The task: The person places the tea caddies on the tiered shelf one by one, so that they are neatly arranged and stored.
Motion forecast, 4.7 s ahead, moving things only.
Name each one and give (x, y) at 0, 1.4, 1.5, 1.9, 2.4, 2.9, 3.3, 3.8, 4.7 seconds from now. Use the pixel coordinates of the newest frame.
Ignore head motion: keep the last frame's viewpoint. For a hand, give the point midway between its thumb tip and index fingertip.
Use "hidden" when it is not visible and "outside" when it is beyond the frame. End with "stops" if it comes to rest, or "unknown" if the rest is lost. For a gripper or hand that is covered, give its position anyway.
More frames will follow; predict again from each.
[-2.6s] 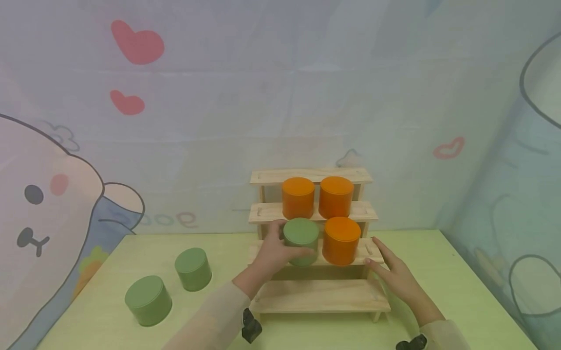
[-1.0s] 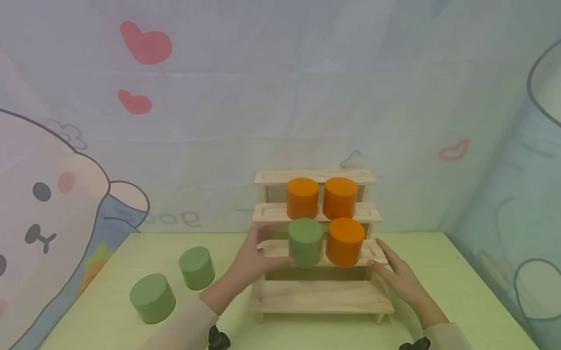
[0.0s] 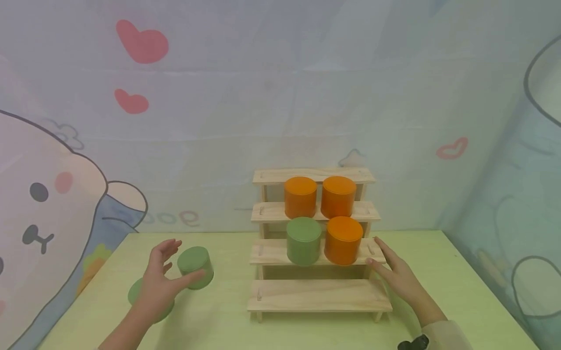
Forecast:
green round tea caddy: (146, 297) (146, 297) (146, 297) (151, 298) (150, 298) (150, 298) (146, 300) (160, 298) (210, 294)
left hand: (192, 249) (149, 275) (150, 276) (152, 280) (154, 282) (155, 282) (151, 283) (166, 280) (216, 278)

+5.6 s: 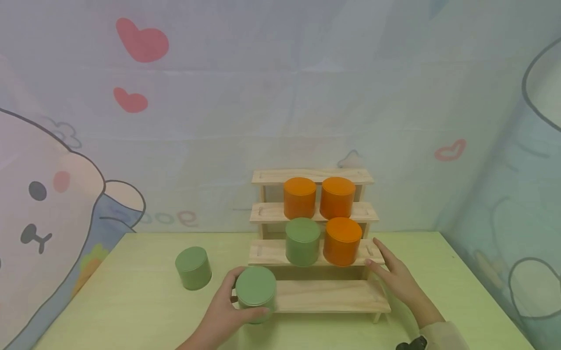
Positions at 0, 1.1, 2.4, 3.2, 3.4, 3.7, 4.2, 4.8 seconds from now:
green round tea caddy: (256, 294) (312, 295) (342, 290) (349, 289) stops
left hand: (260, 280) (311, 281) (339, 276) (344, 276) (344, 276) (343, 276) (317, 278) (262, 265)

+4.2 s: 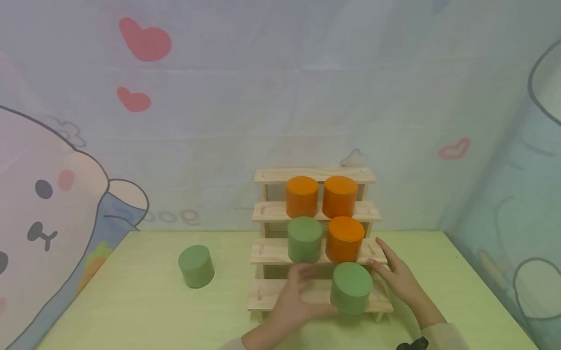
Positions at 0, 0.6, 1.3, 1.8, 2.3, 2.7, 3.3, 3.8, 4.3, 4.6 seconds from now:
green round tea caddy: (196, 265) (196, 265) (196, 265) (196, 265) (196, 265) (196, 266) (196, 266) (196, 264) (202, 267) (213, 275)
left hand: (319, 277) (264, 264) (211, 244) (200, 243) (197, 247) (197, 251) (199, 253) (199, 251) (207, 254) (218, 262)

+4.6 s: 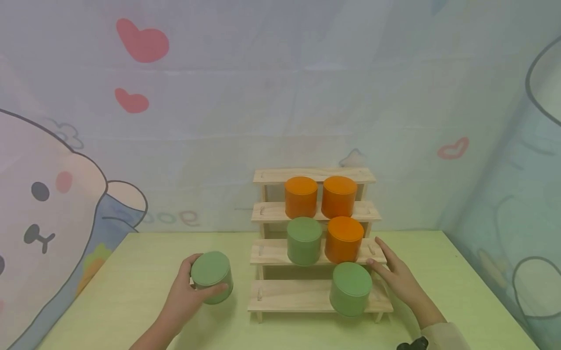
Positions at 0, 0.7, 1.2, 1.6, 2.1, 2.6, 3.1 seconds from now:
green round tea caddy: (212, 277) (260, 286) (292, 289) (303, 289) (308, 290) (308, 289) hidden
left hand: (218, 263) (264, 273) (295, 278) (306, 278) stops

